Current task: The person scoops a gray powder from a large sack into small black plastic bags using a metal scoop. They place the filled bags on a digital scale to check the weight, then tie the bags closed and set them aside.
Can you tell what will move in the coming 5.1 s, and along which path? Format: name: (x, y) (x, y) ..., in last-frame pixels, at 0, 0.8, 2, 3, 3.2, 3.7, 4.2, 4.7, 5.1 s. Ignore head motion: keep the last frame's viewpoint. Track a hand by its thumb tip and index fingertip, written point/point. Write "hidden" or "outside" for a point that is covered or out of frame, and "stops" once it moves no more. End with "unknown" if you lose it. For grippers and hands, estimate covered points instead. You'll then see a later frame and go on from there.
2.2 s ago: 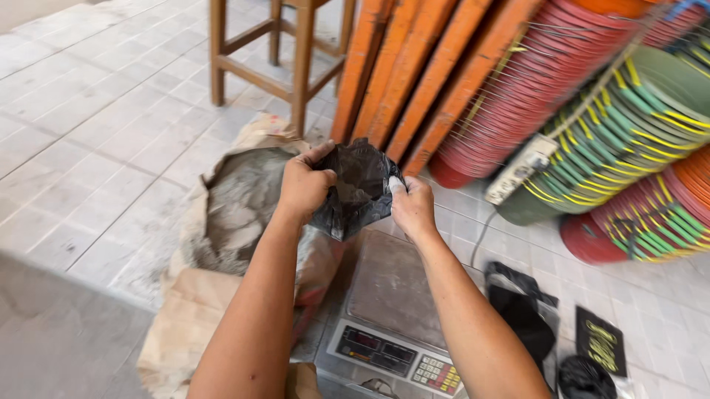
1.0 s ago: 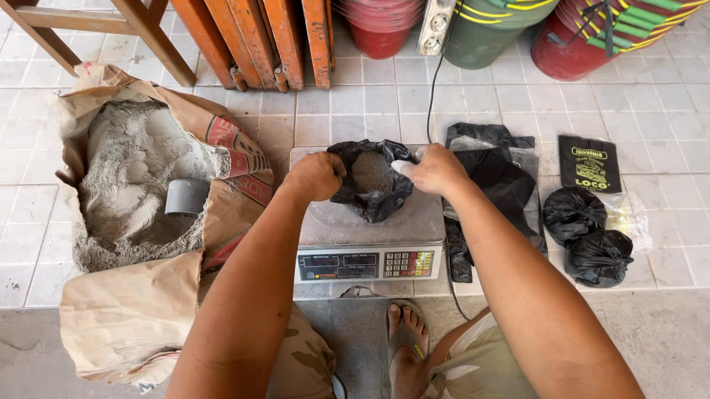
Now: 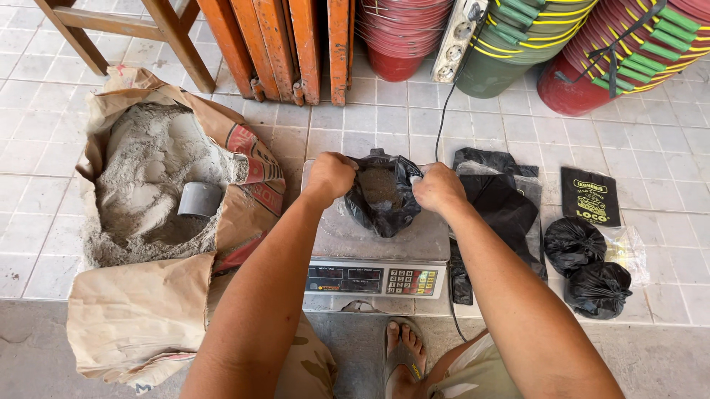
black plastic bag of powder: (380, 193) (132, 136) (83, 226) (94, 218) (100, 220) (99, 221) (133, 224) (126, 231) (132, 211)
gray cylindrical scoop: (200, 201) (200, 201) hidden (190, 152) (202, 170) (171, 162) (115, 173) (91, 188) (189, 157)
left hand: (353, 169)/(356, 171) (61, 134)/(40, 112) outside/(7, 199) (2, 203)/(33, 215) (10, 201)/(39, 213) (14, 186)/(50, 191) (63, 165)/(83, 169) (55, 166)/(77, 173) (59, 175)/(76, 177)
right hand: (418, 183)/(419, 180) (196, 84)/(201, 95) (196, 230)/(177, 198) (195, 169)/(170, 135) (201, 175)/(187, 156) (140, 157)/(164, 133) (70, 203)/(96, 146) (84, 216)/(46, 192) (161, 178)/(191, 141)

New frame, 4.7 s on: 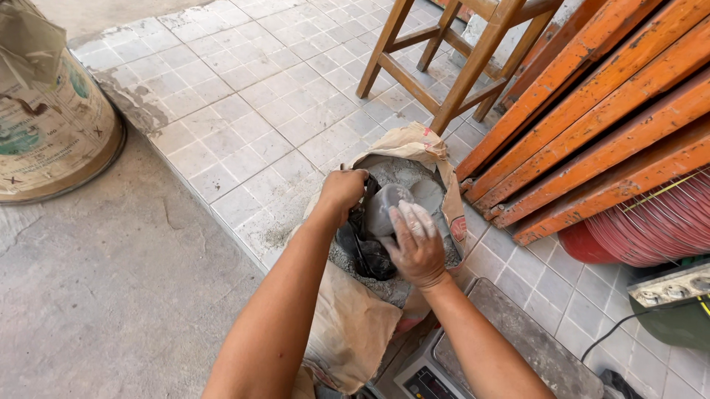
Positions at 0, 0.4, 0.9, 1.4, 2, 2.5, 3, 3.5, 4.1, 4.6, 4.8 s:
black plastic bag of powder: (361, 244) (376, 233) (376, 232) (365, 230) (368, 231) (368, 231) (357, 239) (372, 231) (376, 233) (407, 215) (410, 211)
gray cylindrical scoop: (387, 209) (426, 218) (429, 227) (413, 211) (397, 194) (413, 190) (382, 210) (429, 216) (397, 233) stops
left hand: (367, 174)/(365, 182) (364, 180)/(361, 184) (363, 178)/(360, 181) (343, 183)/(344, 189) (344, 185)/(345, 186) (347, 176)/(346, 178) (361, 171)/(357, 182) (358, 175)/(353, 186) (376, 175)/(371, 180) (394, 167)/(390, 170) (398, 166)/(397, 171)
right hand: (380, 230)/(391, 208) (410, 225)/(443, 212) (424, 241)/(417, 225) (395, 255)/(393, 220) (391, 210)/(409, 181) (428, 189)/(436, 179) (370, 240)/(392, 204) (420, 226)/(447, 213) (402, 249)/(397, 246) (450, 213)/(445, 212) (447, 216)/(442, 214)

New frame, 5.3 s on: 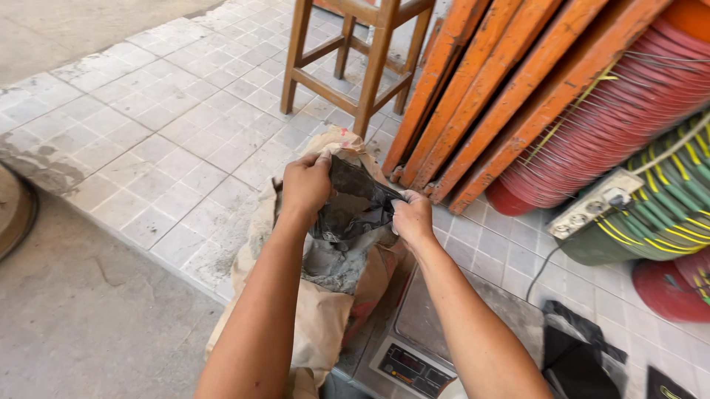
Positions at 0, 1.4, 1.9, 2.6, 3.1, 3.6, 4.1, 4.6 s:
black plastic bag of powder: (355, 202) (511, 328) (514, 329) (508, 325) (500, 312) (426, 228) (302, 238) (293, 238)
left hand: (328, 155)/(331, 157) (504, 301)/(500, 304) (517, 311)/(493, 276) (505, 287)/(498, 288) (506, 264)/(498, 265) (407, 168)/(409, 177) (268, 188)/(271, 194) (248, 193)/(253, 199)
right hand: (394, 201)/(388, 203) (545, 334)/(548, 331) (537, 330)/(545, 326) (543, 333)/(538, 332) (529, 316)/(532, 314) (474, 220)/(462, 215) (347, 216)/(338, 211) (338, 249)/(343, 224)

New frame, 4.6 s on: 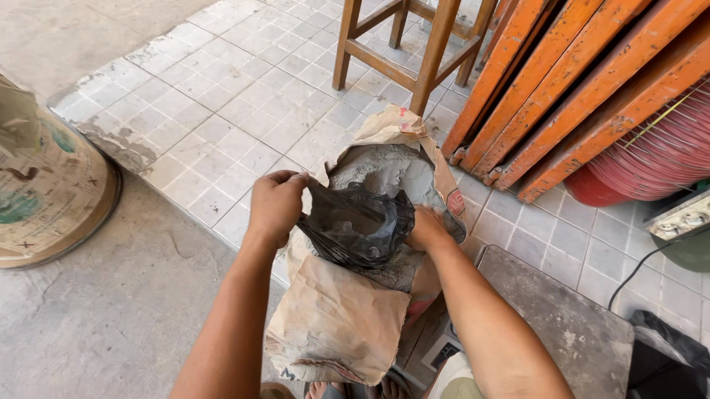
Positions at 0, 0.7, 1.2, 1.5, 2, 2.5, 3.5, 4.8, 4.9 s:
black plastic bag of powder: (353, 225) (355, 227) (357, 228) (340, 239) (357, 232) (357, 232) (402, 208) (595, 335) (598, 334)
gray cylindrical scoop: hidden (420, 202) (405, 168) (367, 185) (430, 170) (411, 185) hidden (418, 238) (418, 238)
left hand: (307, 176)/(312, 182) (305, 177)/(311, 182) (325, 177)/(327, 180) (327, 174)/(330, 176) (334, 175)/(336, 178) (335, 180)/(336, 180) (373, 150)/(380, 149) (583, 302)/(566, 301) (593, 306)/(574, 300)
right hand: (396, 234)/(402, 208) (419, 208)/(424, 191) (406, 185)/(430, 145) (368, 215)/(369, 183) (426, 188)/(462, 169) (402, 185)/(401, 184) (468, 180)/(459, 175) (630, 337)/(637, 332) (631, 333)/(638, 328)

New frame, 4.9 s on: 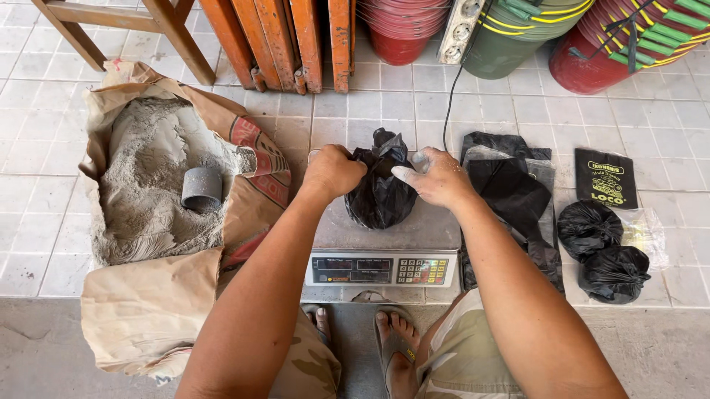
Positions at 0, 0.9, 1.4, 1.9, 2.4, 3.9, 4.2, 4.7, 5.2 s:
black plastic bag of powder: (380, 186) (383, 183) (382, 187) (382, 187) (381, 189) (380, 196) (383, 195) (378, 190) (363, 177)
left hand: (356, 166)/(352, 169) (369, 161)/(362, 158) (365, 170)/(352, 167) (372, 172)/(341, 163) (368, 170)/(356, 166) (363, 166)/(369, 162) (369, 175)/(368, 170) (369, 153)/(357, 154) (329, 129)/(330, 137)
right hand: (400, 171)/(414, 161) (409, 168)/(412, 166) (416, 163)/(423, 165) (409, 160)/(425, 164) (392, 160)/(428, 153) (402, 188)/(411, 179) (405, 180)/(414, 176) (440, 166)/(437, 162) (413, 119)/(408, 127)

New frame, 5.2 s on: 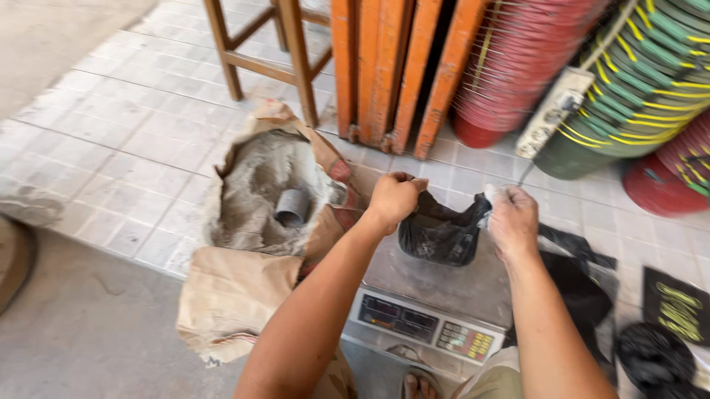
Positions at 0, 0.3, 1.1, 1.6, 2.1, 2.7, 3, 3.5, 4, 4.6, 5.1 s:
black plastic bag of powder: (440, 229) (359, 190) (209, 201) (218, 202) (228, 212) (214, 218) (222, 214) (224, 222) (224, 221) (225, 220) (228, 210)
gray cylindrical scoop: (292, 207) (294, 205) (298, 199) (282, 183) (261, 162) (248, 200) (263, 190) (267, 183) (267, 181) (271, 175) (295, 143)
left hand: (424, 183)/(421, 190) (322, 141)/(329, 147) (160, 184)/(176, 186) (174, 183)/(189, 184) (188, 178)/(201, 177) (192, 181)/(203, 181) (190, 183)/(202, 182) (192, 185)/(206, 183) (193, 187)/(208, 184) (194, 187)/(209, 183) (186, 190)/(202, 190)
right hand: (496, 193)/(490, 198) (420, 141)/(419, 151) (278, 214)/(279, 194) (273, 217)/(282, 184) (231, 172)/(255, 135) (225, 219)/(239, 188) (230, 209)/(257, 178) (256, 205)/(269, 173) (254, 204)/(268, 174) (256, 199)/(277, 170) (270, 163)/(301, 143)

